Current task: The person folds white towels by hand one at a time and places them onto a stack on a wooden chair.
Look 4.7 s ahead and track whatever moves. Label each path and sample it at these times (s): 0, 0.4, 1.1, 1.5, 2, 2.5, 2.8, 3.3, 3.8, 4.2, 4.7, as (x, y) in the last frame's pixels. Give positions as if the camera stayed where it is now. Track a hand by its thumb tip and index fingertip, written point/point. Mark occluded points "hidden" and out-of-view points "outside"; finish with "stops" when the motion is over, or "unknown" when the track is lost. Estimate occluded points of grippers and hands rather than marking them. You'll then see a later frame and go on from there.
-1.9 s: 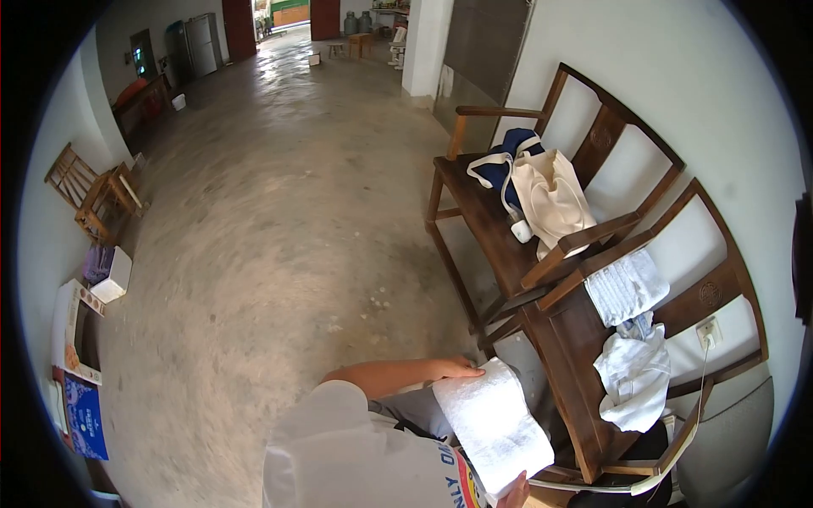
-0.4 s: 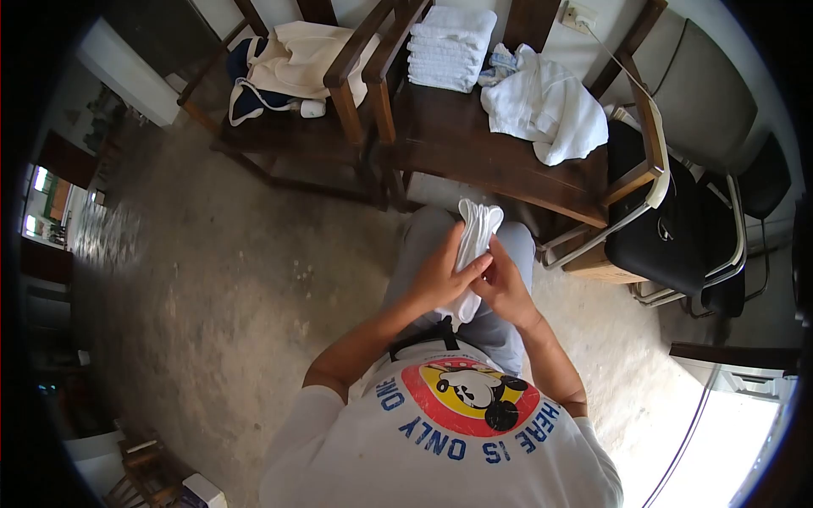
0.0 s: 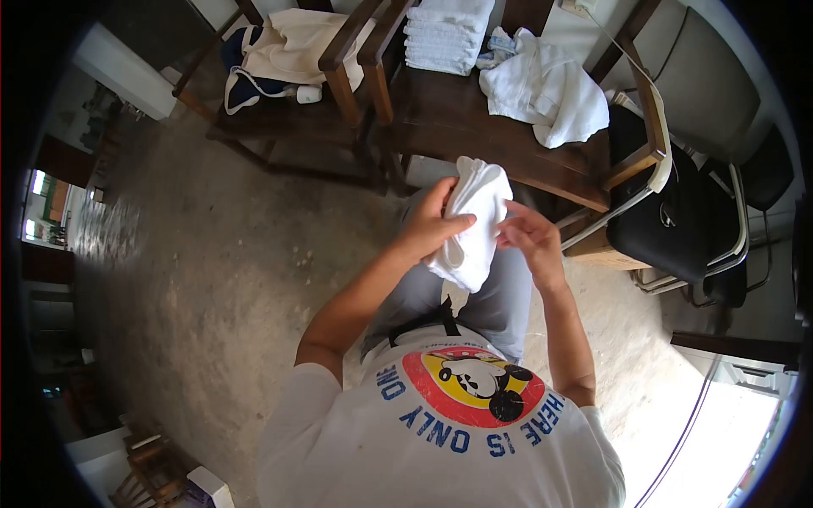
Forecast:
white terry towel: (473, 224) (489, 207) outside outside outside stops
left hand: (476, 219)/(468, 184) (459, 193)/(456, 168) (446, 205)/(440, 188) (435, 200)/(431, 181) (435, 200)/(432, 182) (440, 200)/(438, 182) (439, 199)/(436, 181) (444, 204)/(440, 187) (463, 212)/(459, 195) stops
right hand: (508, 235)/(506, 204) (514, 230)/(498, 215) outside (476, 1)/(476, 5) outside/(488, 1) (434, 20)/outside (418, 17)/(419, 7) (424, 51)/(418, 30) (538, 142)/(539, 115) (540, 148)/(556, 123) (543, 150)/(558, 133)

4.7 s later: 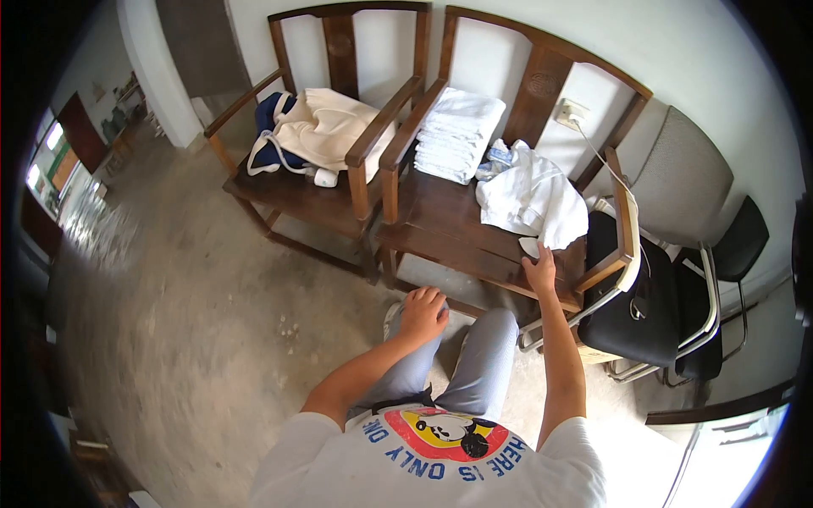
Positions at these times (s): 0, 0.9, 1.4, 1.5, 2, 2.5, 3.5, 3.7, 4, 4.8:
white terry towel: (465, 116) (465, 116) (460, 109) (464, 101) (450, 164) (436, 191) stops
white terry towel: (550, 201) (550, 201) (550, 201) (550, 201) (550, 201) (550, 201) (550, 201) (559, 210) (562, 207) (505, 332)
left hand: (445, 313)/(444, 298) (447, 309)/(445, 296) (444, 305)/(443, 293) (442, 305)/(441, 292) (450, 310)/(448, 297) (450, 309)/(449, 295) (452, 310)/(452, 297) (449, 310)/(450, 296) (452, 313)/(452, 300) (503, 321)/(504, 330)
right hand: (524, 259)/(539, 243) (498, 131)/(498, 134) (473, 107)/(477, 109) (478, 104)/(478, 103) (473, 177)/(463, 170) (449, 204)/(445, 199) (544, 231)/(566, 219) (554, 256)/(566, 254) (578, 233)/(580, 229) (518, 315)/(525, 285)

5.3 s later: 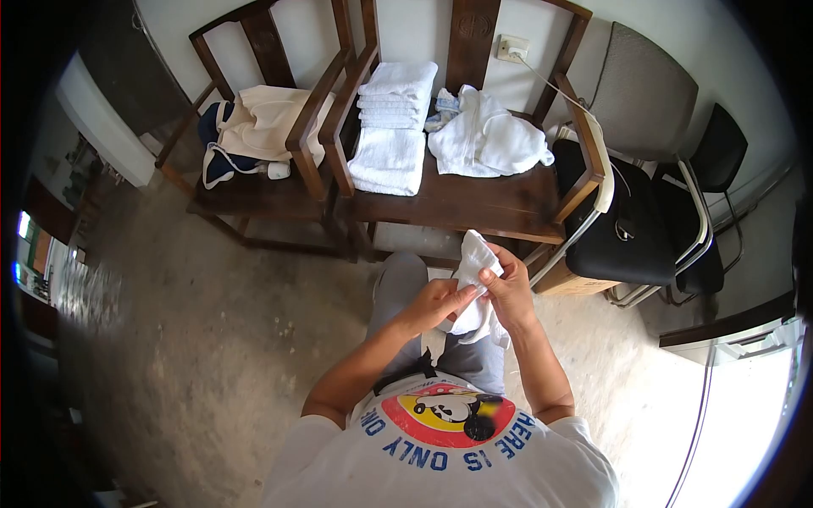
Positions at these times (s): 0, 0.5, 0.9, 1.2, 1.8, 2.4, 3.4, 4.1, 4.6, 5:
white terry towel: (476, 290) (475, 295) (447, 228) (454, 231) (437, 176) (418, 208) (435, 248) (433, 232) (428, 273) (467, 295)
left hand: (474, 299)/(478, 300) (465, 299)/(470, 305) (281, 177)/(304, 178) (258, 154)/(279, 163) (217, 128)/(228, 135) (172, 148)/(186, 151) (265, 188)/(270, 175) (224, 160)/(230, 150) (147, 232)/(134, 203) (470, 240)/(475, 224)
right hand: (478, 272)/(477, 246) (477, 288)/(475, 261) (640, 242)/(637, 240) (657, 221)/(656, 219) (682, 165)/(679, 157) (685, 202)/(687, 191) (627, 208)/(627, 209) (659, 202)/(657, 200) (706, 244)/(703, 226) (485, 218)/(481, 210)

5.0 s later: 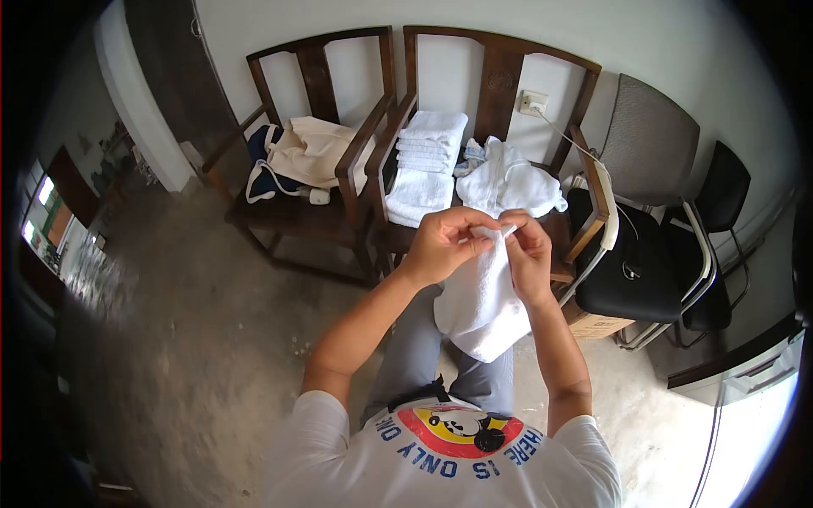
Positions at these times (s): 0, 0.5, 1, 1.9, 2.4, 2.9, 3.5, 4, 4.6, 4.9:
white terry towel: (485, 298) (477, 293) (475, 280) (470, 203) (469, 236) (466, 226) (448, 339) (451, 311) (465, 283) (487, 239)
left hand: (491, 245)/(494, 233) (495, 252)/(500, 237) (483, 232)/(486, 221) (360, 134)/(361, 134) (371, 150)/(370, 151) (357, 202)/(359, 193) (362, 356)/(365, 353) (335, 317)/(339, 310) (386, 210)/(385, 208) (471, 249)/(468, 239)
right hand: (502, 231)/(499, 225) (497, 245)/(505, 225) (493, 271)/(503, 251) (586, 214)/(592, 209) (583, 195)/(585, 186) (596, 269)/(597, 256) (538, 398)/(531, 395) (608, 329)/(610, 329) (569, 246)/(573, 246) (488, 255)/(494, 238)

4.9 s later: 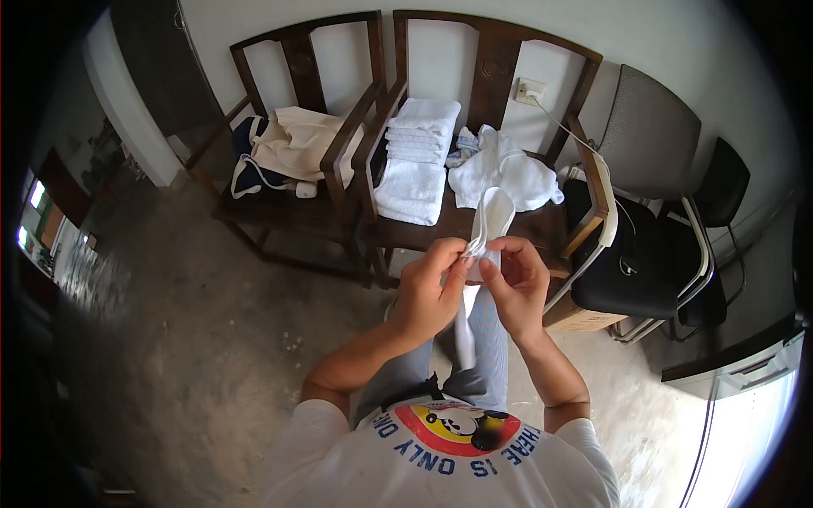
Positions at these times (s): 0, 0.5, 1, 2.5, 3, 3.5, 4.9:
white terry towel: (483, 248) (465, 277) (461, 286) (476, 276) (460, 260) (448, 325) (448, 300)
left hand: (466, 259)/(462, 248) (481, 270)/(479, 248) (462, 252)/(457, 234) (452, 303)/(452, 281) (379, 278)/(381, 269) (374, 350)/(380, 343) (446, 308)/(439, 281)
right hand: (484, 265)/(491, 246) (500, 270)/(495, 242) (507, 270)/(515, 236) (486, 243)/(514, 216) (549, 286)/(556, 272) (516, 369)/(511, 364) (448, 319)/(453, 283)

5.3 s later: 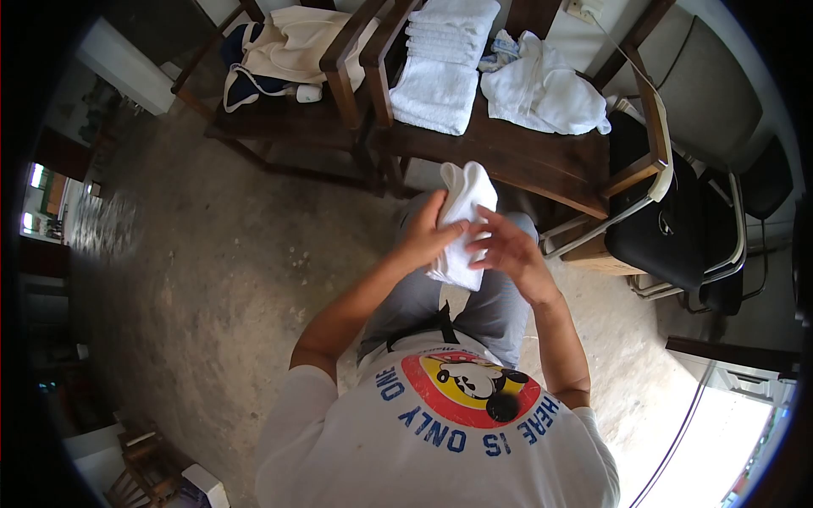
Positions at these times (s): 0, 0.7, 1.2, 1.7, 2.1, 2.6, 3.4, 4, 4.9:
white terry towel: (464, 225) (493, 205) (504, 226) (499, 217) (487, 206) (462, 50) (434, 86) stops
white terry towel: (542, 91) (542, 91) (542, 91) (542, 91) (542, 91) (542, 91) (542, 91) (542, 91) (552, 63)
left hand: (469, 222)/(460, 197) (447, 215)/(449, 182) (435, 212)/(453, 177) (472, 221)/(464, 177) (463, 214)/(447, 170) (432, 195)/(423, 179) (434, 196)/(428, 186) (444, 198)/(439, 187) (442, 200)/(437, 189)
right hand: (489, 256)/(489, 205) (512, 238)/(518, 210) (545, 235)/(551, 226) (551, 224)/(542, 203) (511, 233)/(505, 210) (480, 69)/(476, 62) (452, 91)/(464, 84) (437, 109)/(447, 85) (603, 24)/(595, 19)

